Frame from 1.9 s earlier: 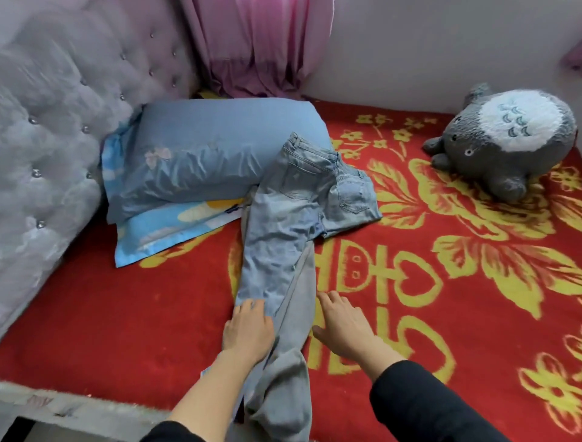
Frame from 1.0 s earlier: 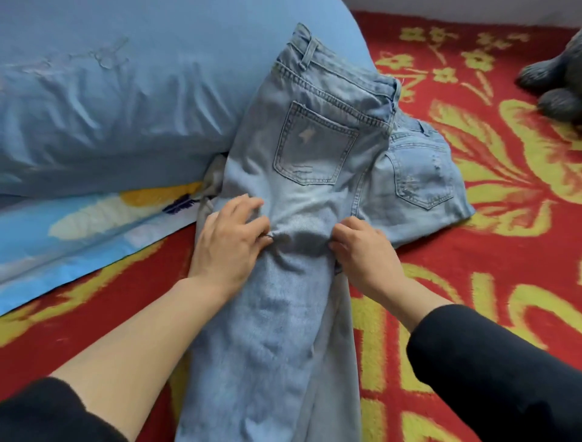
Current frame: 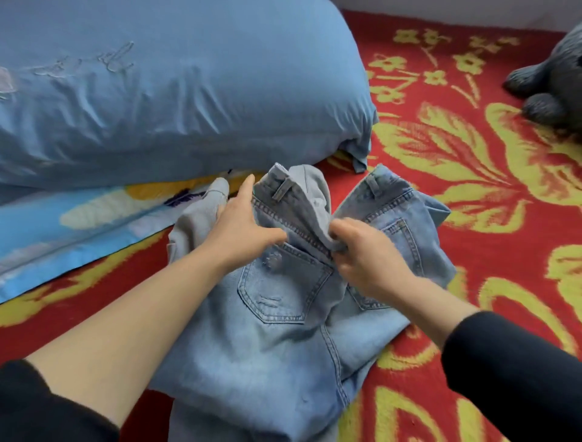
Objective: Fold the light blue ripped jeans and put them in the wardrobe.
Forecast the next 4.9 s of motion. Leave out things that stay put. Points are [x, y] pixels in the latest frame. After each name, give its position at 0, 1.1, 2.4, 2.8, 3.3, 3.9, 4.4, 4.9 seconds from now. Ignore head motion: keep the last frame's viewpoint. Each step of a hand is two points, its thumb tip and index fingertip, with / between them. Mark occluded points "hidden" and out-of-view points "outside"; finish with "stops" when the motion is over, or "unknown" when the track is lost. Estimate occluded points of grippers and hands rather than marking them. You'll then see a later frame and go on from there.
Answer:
light blue ripped jeans: [300, 310] [274, 390] hidden hidden hidden hidden outside outside
left hand: [288, 232]/[251, 172] outside unknown
right hand: [342, 256]/[338, 246] [423, 307]/[406, 290] unknown

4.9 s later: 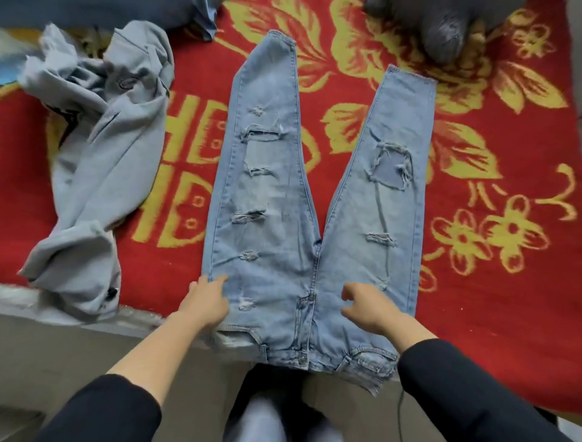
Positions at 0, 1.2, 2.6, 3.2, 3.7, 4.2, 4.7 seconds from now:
light blue ripped jeans: [314, 255] [272, 154] [268, 181] [292, 244] stops
left hand: [221, 295]/[225, 273] [255, 117]/[236, 85] [253, 86]/[239, 60] [251, 159]/[240, 140] [317, 277]/[301, 251] [421, 375]/[375, 335] [374, 363]/[378, 359]
right hand: [346, 304]/[343, 296] [271, 38]/[273, 35] [290, 87]/[302, 70] [295, 156]/[295, 135] [368, 240]/[374, 225] [404, 284]/[422, 265] [407, 273]/[406, 271]

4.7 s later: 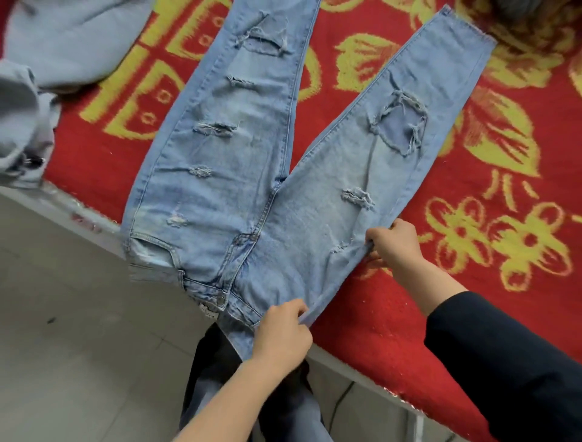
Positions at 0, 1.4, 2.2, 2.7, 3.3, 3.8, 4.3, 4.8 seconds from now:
light blue ripped jeans: [273, 196] [276, 182] [277, 156] [271, 163] [266, 154] [257, 158] [250, 205] [251, 194]
left hand: [294, 326]/[301, 323] [234, 117]/[230, 88] [203, 66]/[193, 77] [189, 100]/[179, 98] [150, 179]/[134, 189] [132, 256]/[136, 242] [106, 342]/[116, 315] [106, 125]/[112, 126]
right hand: [372, 239]/[371, 235] [349, 96]/[357, 108] outside [279, 75]/[304, 55] [238, 193]/[245, 200] [202, 274]/[217, 260] [199, 355]/[241, 317] [247, 183]/[240, 165]

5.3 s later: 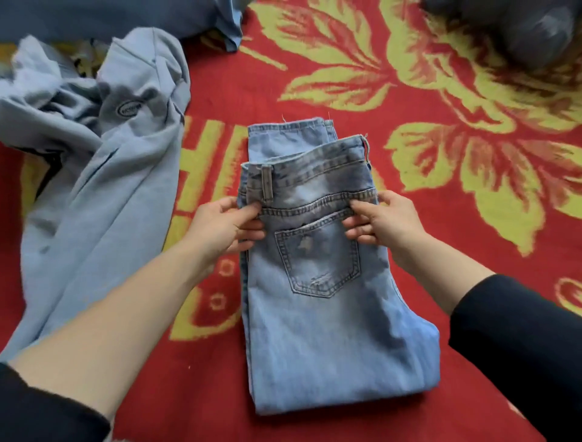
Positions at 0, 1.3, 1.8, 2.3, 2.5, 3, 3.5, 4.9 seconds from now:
light blue ripped jeans: [323, 287] [314, 238] [343, 347] [353, 364] [342, 330] [334, 337] [344, 394] outside
left hand: [261, 202]/[258, 207] [307, 358]/[295, 324] outside [309, 351]/[287, 363] [285, 281]/[280, 292] [299, 293]/[290, 250] [291, 408]/[289, 370] unknown
right hand: [351, 203]/[359, 203] [384, 340]/[372, 314] [420, 423]/[435, 435] [399, 310]/[418, 313] [379, 264]/[385, 267] [350, 292]/[331, 236] [355, 346]/[362, 334] unknown

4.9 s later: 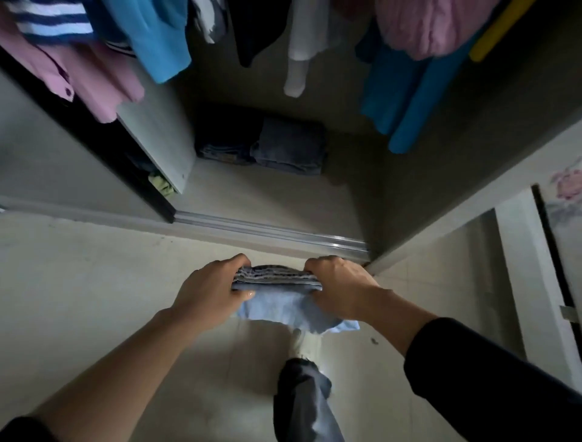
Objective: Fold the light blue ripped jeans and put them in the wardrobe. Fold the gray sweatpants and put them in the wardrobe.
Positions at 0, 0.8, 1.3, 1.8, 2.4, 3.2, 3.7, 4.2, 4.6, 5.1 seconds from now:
light blue ripped jeans: [282, 296] [215, 175] [216, 180] [216, 180] [216, 180] hidden hidden hidden hidden hidden
left hand: [249, 286]/[250, 273] [194, 176]/[194, 166] [198, 213]/[193, 193] [212, 195]/[211, 178] outside unknown
right hand: [313, 284]/[306, 270] [239, 176]/[233, 168] [235, 209]/[230, 197] [235, 195]/[247, 179] outside unknown

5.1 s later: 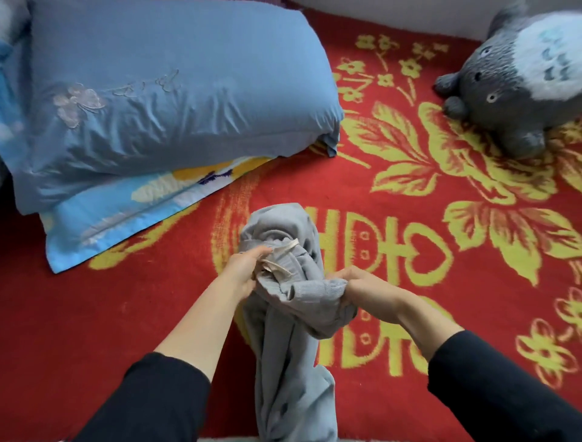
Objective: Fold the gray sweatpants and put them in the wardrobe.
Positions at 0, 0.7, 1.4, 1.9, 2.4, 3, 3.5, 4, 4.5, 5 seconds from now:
gray sweatpants: [291, 305] [440, 411] hidden outside outside [514, 335] [439, 314] [427, 306] [424, 312] [413, 299]
left hand: [276, 253]/[276, 255] [390, 392]/[409, 404] unknown
right hand: [340, 307]/[339, 305] outside unknown

